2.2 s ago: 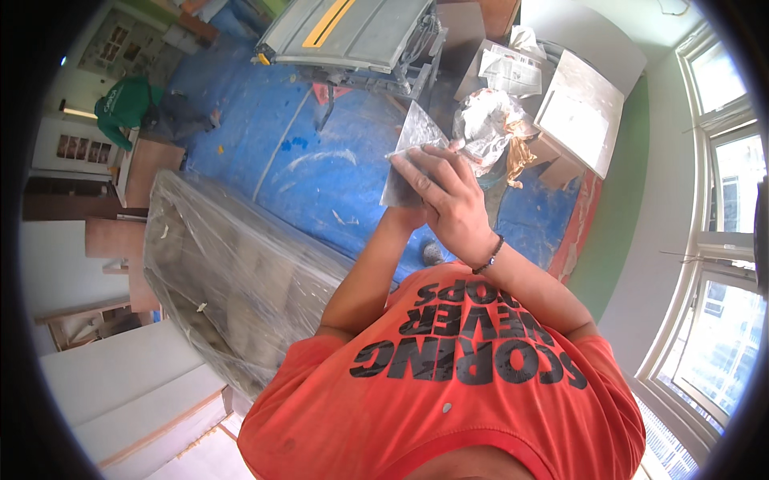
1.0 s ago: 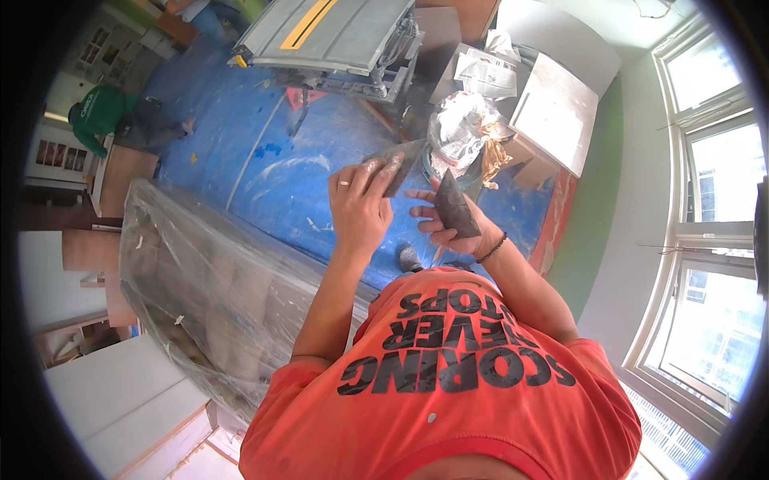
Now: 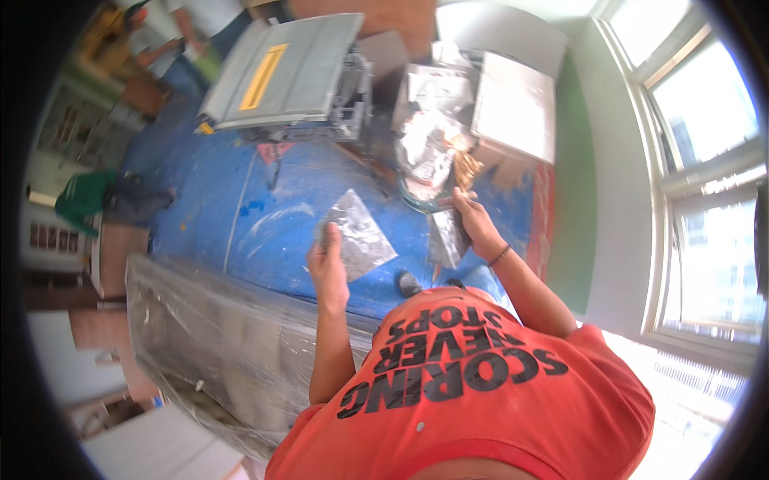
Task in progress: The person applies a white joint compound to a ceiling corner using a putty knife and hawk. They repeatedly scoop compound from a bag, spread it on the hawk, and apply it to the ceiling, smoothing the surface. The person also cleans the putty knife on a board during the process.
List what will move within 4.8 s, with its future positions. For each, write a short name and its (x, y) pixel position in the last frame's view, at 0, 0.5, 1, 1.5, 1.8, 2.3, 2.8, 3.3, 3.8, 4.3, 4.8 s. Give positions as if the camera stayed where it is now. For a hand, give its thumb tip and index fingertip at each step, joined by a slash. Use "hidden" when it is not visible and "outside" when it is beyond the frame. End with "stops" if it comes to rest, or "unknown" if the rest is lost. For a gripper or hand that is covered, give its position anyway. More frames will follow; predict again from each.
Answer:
wide metal scraper blade: (358, 236) (380, 219) (402, 207) (437, 208) (423, 202) (492, 207) (558, 257) (586, 248) (590, 269) (587, 249) (592, 249)
smaller metal scraper blade: (448, 238) (456, 222) (431, 240) (425, 226) (419, 217) (393, 212) (510, 161) (575, 196) (519, 127) (501, 120) (507, 127)
left hand: (331, 226)/(343, 225) (363, 217)/(368, 212) (389, 223)/(399, 218) (381, 227)/(389, 228) (419, 234)/(416, 238) (373, 216)/(381, 224) (510, 157)/(503, 152) (577, 189)/(574, 188) (524, 123)/(514, 122) (507, 123)/(504, 123) (510, 131)/(510, 130)
right hand: (455, 192)/(440, 207) (472, 220)/(461, 217) (438, 233)/(425, 230) (435, 220)/(424, 214) (431, 211)/(424, 208) (490, 225)/(487, 216) (557, 269)/(580, 247) (594, 245)/(590, 241) (600, 269)/(594, 270) (594, 246)/(587, 248) (599, 244)/(592, 247)

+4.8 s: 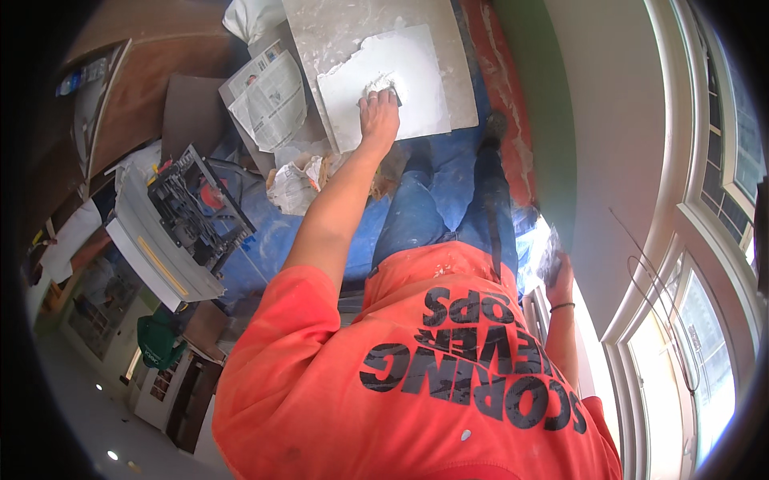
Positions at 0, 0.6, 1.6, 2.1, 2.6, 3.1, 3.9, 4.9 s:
wide metal scraper blade: (549, 258) (548, 258) (552, 235) (546, 261) (581, 268) (567, 218) (551, 273) (549, 277)
smaller metal scraper blade: (380, 98) (374, 79) (357, 107) (484, 174) (567, 203) (385, 145) (374, 94) (375, 94)
left hand: (388, 105)/(389, 94) (369, 76)/(365, 83) (346, 109)/(352, 103) (471, 174)/(482, 156) (566, 207)/(565, 188) (381, 140)/(377, 140) (380, 95)/(373, 95) (384, 101)/(384, 92)
right hand: (560, 252)/(552, 250) (555, 252)/(546, 250) (565, 230)/(565, 217) (555, 214)/(544, 191) (596, 228)/(588, 217) (576, 192)/(581, 183) (559, 250)/(554, 249) (557, 254)/(553, 252)

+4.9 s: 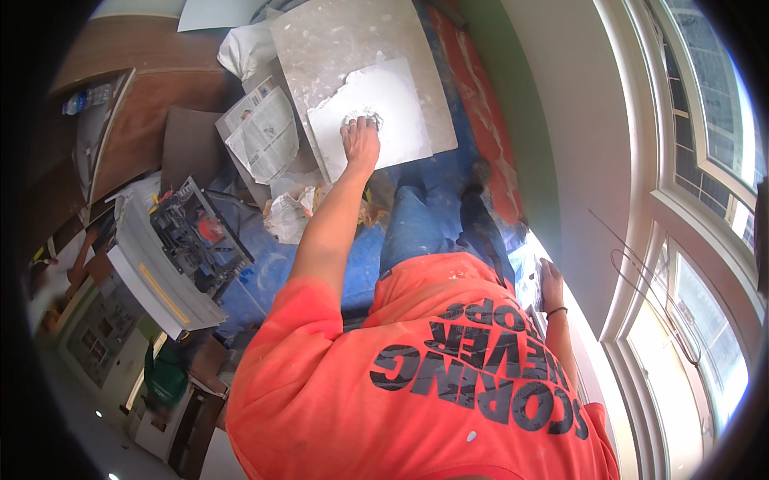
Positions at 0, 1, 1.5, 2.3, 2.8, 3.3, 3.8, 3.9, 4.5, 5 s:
left hand: (369, 132)/(369, 122) (354, 122)/(342, 117) (343, 130)/(341, 129) (371, 127)/(366, 127) (366, 132)/(363, 127) (358, 141)/(357, 134) (359, 118)/(347, 116) (354, 120)/(343, 117) (348, 132)/(349, 138) (369, 124)/(364, 124)

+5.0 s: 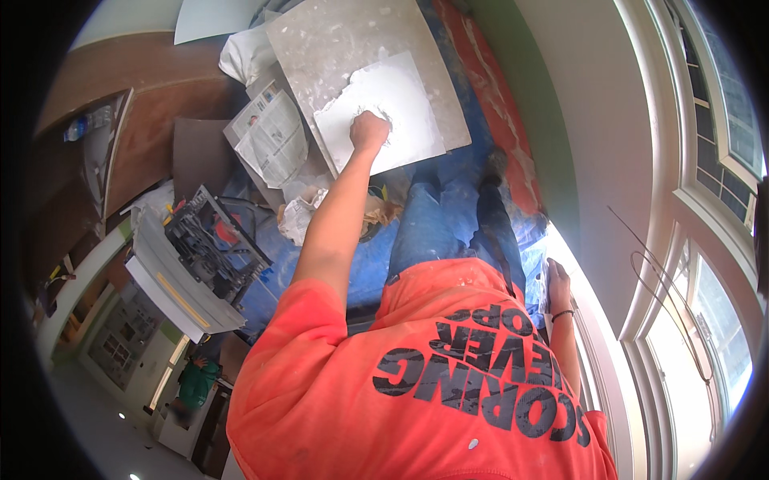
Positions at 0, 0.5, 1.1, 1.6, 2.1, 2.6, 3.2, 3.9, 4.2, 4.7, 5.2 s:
wide metal scraper blade: (546, 286) (545, 287) (544, 284) (546, 282) (551, 282) (543, 279) (543, 230) (433, 121) stops
smaller metal scraper blade: (370, 121) (352, 104) (366, 125) (358, 137) (356, 101) (336, 113) (332, 152) (342, 161) stops
left hand: (378, 123)/(373, 123) (358, 109)/(356, 105) (373, 134)/(370, 129) (370, 150)/(368, 140) (364, 109)/(362, 103) (351, 121)/(348, 114) (329, 153)/(324, 153) (374, 326)/(369, 325) (469, 363)/(468, 364) (479, 305)/(484, 297) (435, 329)/(439, 324)
right hand: (552, 261)/(547, 260) (553, 262)/(549, 260) (552, 258)/(548, 256) (555, 256)/(551, 254) (559, 255)/(555, 254) (551, 254)/(548, 252) (553, 203)/(548, 214) (439, 94)/(442, 95) (442, 97)/(448, 90) (505, 161)/(514, 160) (436, 232)/(432, 232)

